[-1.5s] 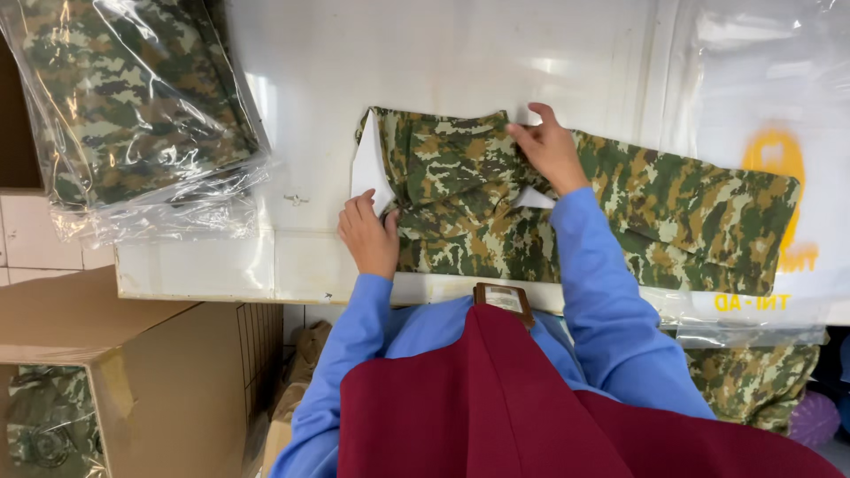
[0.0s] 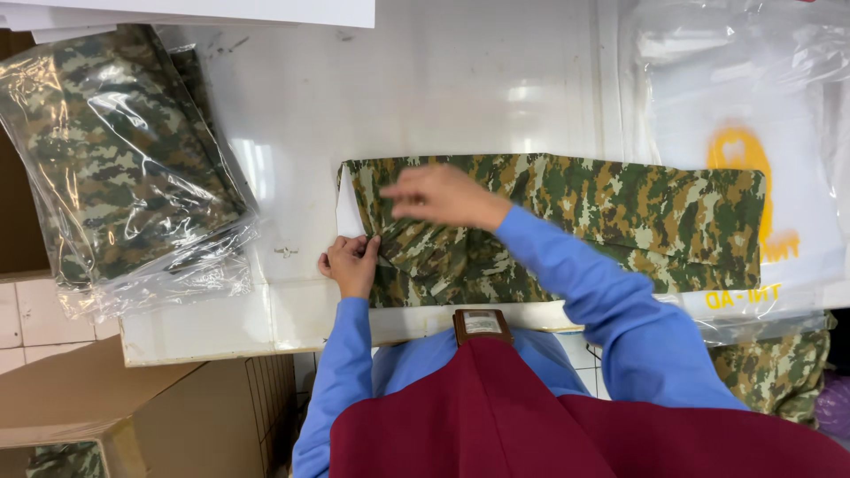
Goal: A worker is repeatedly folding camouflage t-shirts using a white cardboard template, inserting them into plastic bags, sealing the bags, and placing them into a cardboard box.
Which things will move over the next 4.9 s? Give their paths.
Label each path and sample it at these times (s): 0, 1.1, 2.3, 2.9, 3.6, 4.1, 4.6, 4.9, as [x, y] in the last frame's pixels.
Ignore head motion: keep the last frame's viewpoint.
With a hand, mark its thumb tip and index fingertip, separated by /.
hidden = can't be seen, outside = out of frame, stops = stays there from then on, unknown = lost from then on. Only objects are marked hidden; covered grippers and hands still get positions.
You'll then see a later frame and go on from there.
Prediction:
camouflage t-shirt: [551, 226] [530, 220] [535, 205] [514, 213] [418, 199] [494, 156] [482, 160] [458, 182]
white cardboard template: [349, 206] [343, 213] [341, 208] [325, 200] [314, 173] [486, 265] [471, 269] hidden
small clear clip: hidden [361, 185] [364, 225] [350, 219] hidden hidden hidden hidden
clear plastic bag with yellow emblem: [737, 179] [737, 179] [737, 179] [737, 179] [737, 179] [737, 179] [737, 179] [792, 205]
left hand: [380, 242]/[369, 245] [370, 247]/[363, 252] [366, 244]/[364, 246] [343, 240]/[336, 244] [325, 248]/[313, 250] [431, 241]/[427, 233] [412, 237]/[404, 223] [417, 290]/[407, 281]
right hand: [395, 221]/[388, 207] [353, 186]/[345, 192] [366, 249]/[363, 234] [663, 199]/[717, 188] [387, 320]/[364, 275] [577, 189]/[570, 158] [541, 283]/[543, 279] [677, 263]/[706, 254]

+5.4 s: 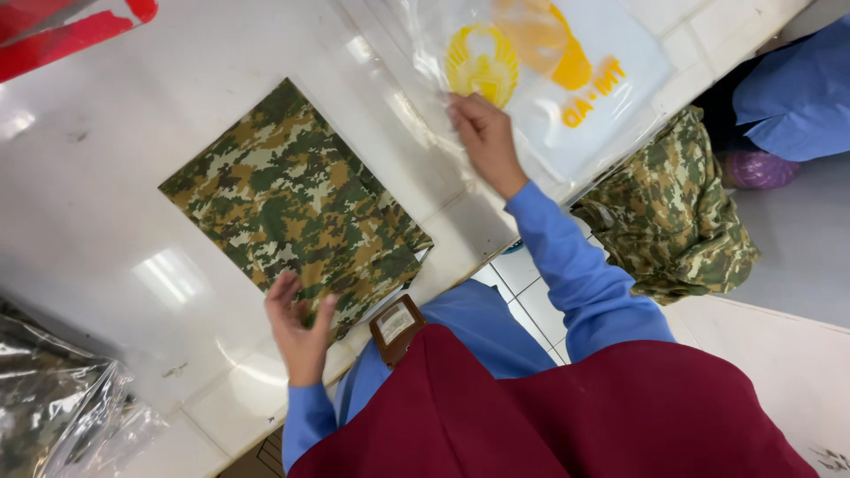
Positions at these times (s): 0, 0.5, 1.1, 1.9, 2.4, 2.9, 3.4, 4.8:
clear plastic bag with yellow emblem: [481, 66] [254, 239] outside [225, 196] [274, 211] [265, 206] [276, 199] [253, 232]
left hand: [337, 301]/[289, 282] [319, 312]/[313, 305] outside/[200, 476] [352, 273]/[332, 240] [376, 276]/[363, 250] [370, 274]/[340, 244] [389, 282]/[377, 282] [299, 348]/[247, 335]
right hand: [452, 117]/[445, 104] [354, 302]/[344, 274] [197, 166]/[133, 125] [337, 247]/[340, 239] [369, 249]/[374, 249] [376, 237]/[393, 228] [408, 233]/[411, 229] [414, 242]/[410, 239]

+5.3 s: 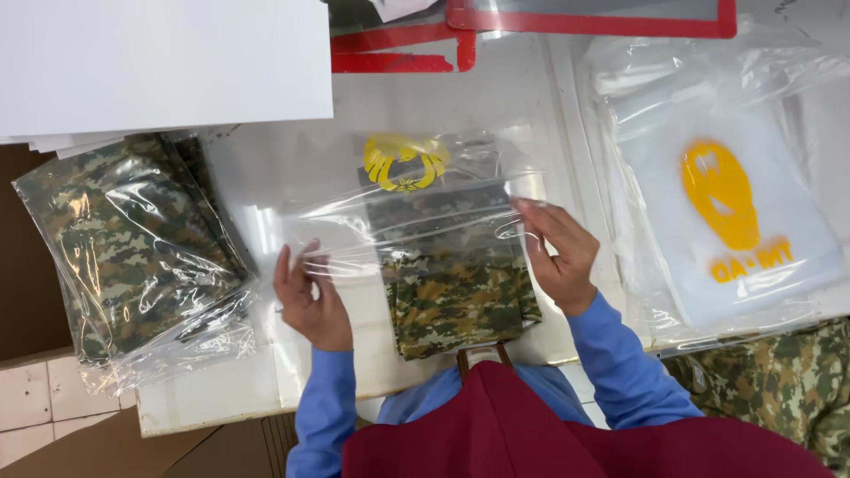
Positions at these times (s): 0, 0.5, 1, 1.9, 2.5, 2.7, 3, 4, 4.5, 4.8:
camouflage t-shirt: [449, 252] [449, 252] [449, 252] [442, 268] [438, 261] [438, 261] [449, 265] outside [103, 286] [196, 269]
clear plastic bag with yellow emblem: [409, 193] [404, 97] [393, 127] [377, 173] [418, 163] [421, 172] [445, 256] outside [108, 303] [202, 276]
left hand: [314, 273]/[300, 259] [344, 152]/[311, 128] [381, 245]/[350, 216] [458, 155]/[450, 170] [365, 231]/[370, 209] [370, 267]/[388, 243] [409, 395]/[426, 377] outside [191, 363]/[148, 339] unknown
right hand: [528, 229]/[516, 210] [465, 104]/[470, 103] [488, 155]/[493, 160] [473, 209]/[469, 189] [506, 208]/[499, 208] [513, 236]/[503, 233] [548, 363]/[537, 365] [268, 294]/[249, 306] [273, 377]/[252, 343] [411, 398]/[403, 382]

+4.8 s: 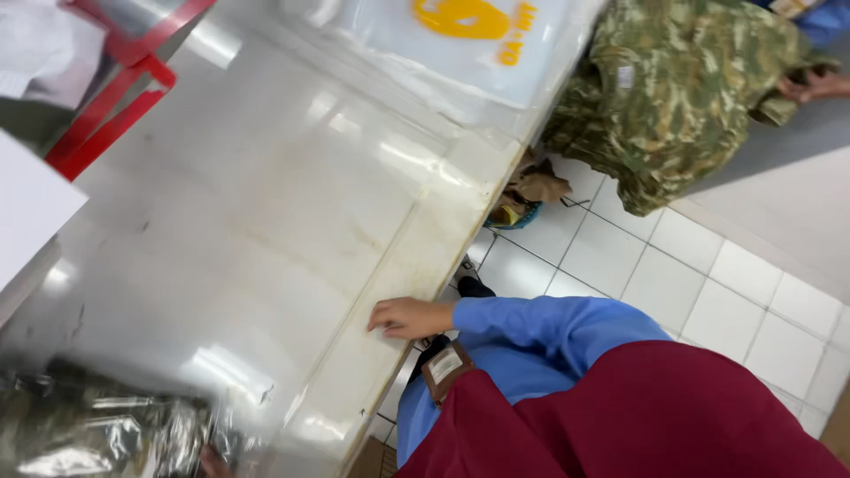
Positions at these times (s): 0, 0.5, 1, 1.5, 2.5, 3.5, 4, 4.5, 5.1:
camouflage t-shirt: hidden hidden [659, 86] [678, 60] [658, 52] [579, 185] [369, 283] [180, 318] [249, 311]
right hand: [387, 343]/[371, 341] [496, 295]/[489, 290] [671, 165]/[661, 163] [608, 41]/[636, 44] [697, 14]/[688, 19] outside [425, 107]/[413, 104] outside [377, 235]/[366, 195]

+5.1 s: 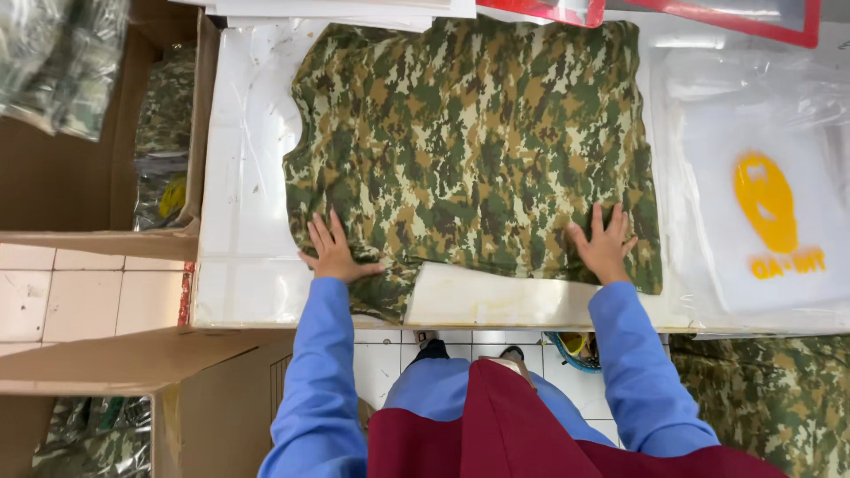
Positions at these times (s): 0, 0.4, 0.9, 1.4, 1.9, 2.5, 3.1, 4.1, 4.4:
camouflage t-shirt: [471, 153] [481, 141] [477, 144] [488, 141] stops
white cardboard template: hidden outside outside outside outside outside outside outside [489, 112]
left hand: [384, 270]/[337, 216] [360, 293]/[338, 264] [372, 310]/[322, 293] [396, 330]/[346, 321] [407, 260]/[367, 238] outside outside outside [576, 264]/[582, 264]
right hand: [570, 225]/[601, 198] [578, 234]/[614, 205] [530, 110]/[539, 76] outside outside [463, 167]/[455, 156] [516, 250]/[515, 240] [737, 297]/[748, 296] [646, 222]/[613, 198]

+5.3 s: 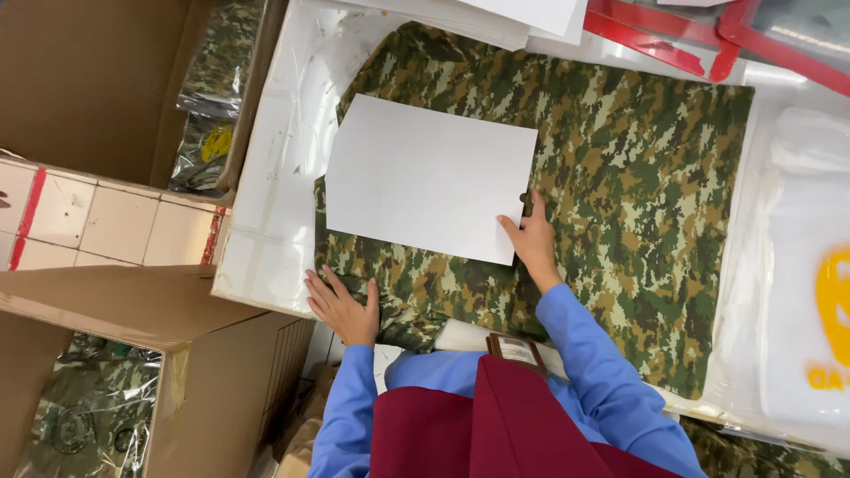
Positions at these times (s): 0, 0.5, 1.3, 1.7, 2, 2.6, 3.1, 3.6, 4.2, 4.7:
camouflage t-shirt: [538, 212] [535, 206] [561, 183] [552, 163] [547, 159] [536, 171] [518, 209] [513, 234] [544, 241] [544, 232]
white cardboard template: [428, 179] [425, 173] [464, 138] stops
left hand: [375, 286]/[328, 273] [372, 326]/[319, 334] [421, 165]/[408, 155] [405, 144]/[393, 144] [397, 142]/[385, 138] [399, 73]/[376, 42] [352, 161]/[364, 166] [367, 230]/[372, 220] [389, 165]/[405, 148] [391, 157]/[397, 154]
right hand: [504, 227]/[533, 204] [489, 219]/[516, 194] [498, 276]/[515, 238] [675, 293]/[665, 268] [724, 241]/[742, 206] [719, 175]/[744, 137] [724, 240]/[706, 229] [698, 258]/[714, 270] [531, 187]/[548, 173] [491, 282]/[468, 269]

